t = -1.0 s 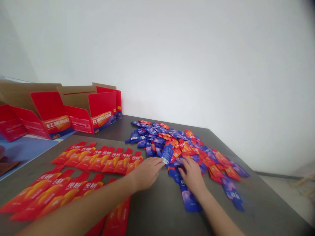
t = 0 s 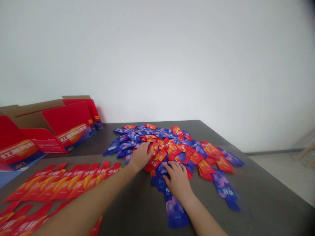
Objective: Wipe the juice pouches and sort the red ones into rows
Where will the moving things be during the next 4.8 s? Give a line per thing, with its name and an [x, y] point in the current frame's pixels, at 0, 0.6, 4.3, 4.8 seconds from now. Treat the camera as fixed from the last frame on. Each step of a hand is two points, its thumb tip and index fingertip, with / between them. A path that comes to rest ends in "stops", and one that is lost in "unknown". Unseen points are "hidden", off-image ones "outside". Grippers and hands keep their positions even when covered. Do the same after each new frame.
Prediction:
red juice pouch: [153, 149] [151, 159] [49, 183] [27, 185]
left hand: [151, 151]/[148, 143] [150, 156]/[153, 158] [59, 166]/[59, 162] [137, 154]/[136, 157]

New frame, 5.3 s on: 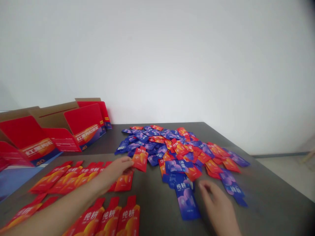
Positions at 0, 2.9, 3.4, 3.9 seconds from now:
red juice pouch: [140, 159] [10, 235] [9, 228] [9, 228]
left hand: [136, 162]/[133, 167] outside/[22, 219] outside/[18, 229] [134, 208]/[138, 191]

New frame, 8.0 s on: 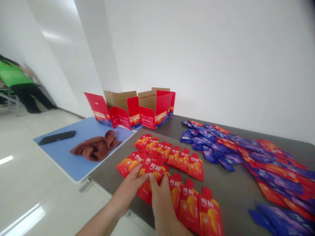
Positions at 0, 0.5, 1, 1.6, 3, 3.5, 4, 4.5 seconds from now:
red juice pouch: [130, 163] [130, 163] [130, 163] [135, 159] [129, 170] [129, 170] [131, 165] [129, 163]
red juice pouch: [147, 169] [143, 170] [144, 170] [140, 174] stops
left hand: [149, 170]/[149, 162] [142, 165]/[143, 160] [143, 170]/[141, 163] [134, 160]/[134, 153] [154, 162]/[157, 160] [144, 155]/[147, 151] [130, 164]/[133, 160] [136, 187]/[142, 174]

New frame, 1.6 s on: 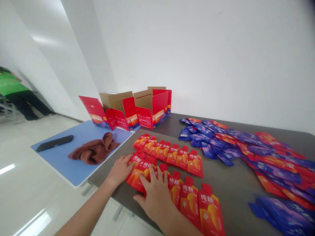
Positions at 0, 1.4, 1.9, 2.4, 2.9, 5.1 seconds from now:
red juice pouch: [133, 161] [126, 172] [126, 172] [130, 166] [126, 165] [126, 165]
red juice pouch: [157, 174] [158, 183] stops
left hand: [132, 161]/[133, 154] [153, 162]/[156, 160] [142, 156]/[145, 152] [129, 165]/[132, 161] [135, 188]/[141, 175] [276, 175]/[267, 173]
right hand: [135, 199]/[139, 175] [133, 199]/[142, 174] [134, 198]/[141, 174] [134, 199]/[141, 174] [173, 211]/[175, 182] [302, 202]/[285, 194]

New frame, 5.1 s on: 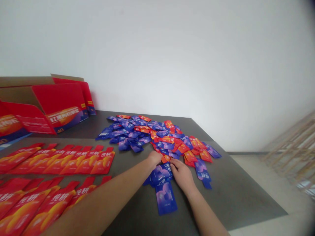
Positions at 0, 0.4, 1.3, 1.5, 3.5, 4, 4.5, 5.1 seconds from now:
bunch of red juice pouches: [165, 158] [163, 159] [147, 194] [147, 207] [141, 197] [108, 207] [67, 220] [67, 213]
left hand: [165, 151]/[164, 151] [164, 152]/[163, 154] [147, 190]/[143, 189] [146, 202]/[141, 201] [138, 206]/[138, 199] unknown
right hand: [172, 164]/[168, 162] [166, 168]/[162, 163] [185, 161]/[188, 158] [186, 161]/[189, 159] unknown

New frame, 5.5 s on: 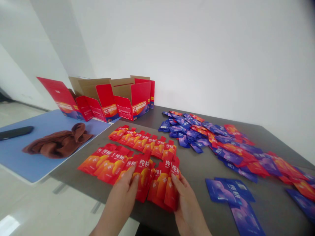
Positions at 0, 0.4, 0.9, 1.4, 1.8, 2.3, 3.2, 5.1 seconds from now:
bunch of red juice pouches: [169, 183] [168, 185] [167, 186] [181, 188] [182, 189] [181, 190] [171, 192] [170, 190]
red juice pouch: hidden hidden hidden [151, 176] [159, 185] [159, 179] [161, 183] [161, 183]
red juice pouch: hidden hidden hidden hidden hidden hidden [146, 179] [128, 135]
left hand: [137, 174]/[137, 167] [141, 179]/[138, 167] [159, 186]/[157, 186] [145, 174]/[144, 180] [151, 186]/[152, 177] [160, 201]/[164, 188] [141, 182]/[137, 192] [138, 131]/[139, 127]
right hand: [172, 172]/[171, 169] [173, 174]/[172, 172] [168, 177]/[167, 169] [182, 177]/[182, 171] [184, 178]/[183, 174] [184, 181]/[182, 175] [174, 190]/[181, 177] unknown

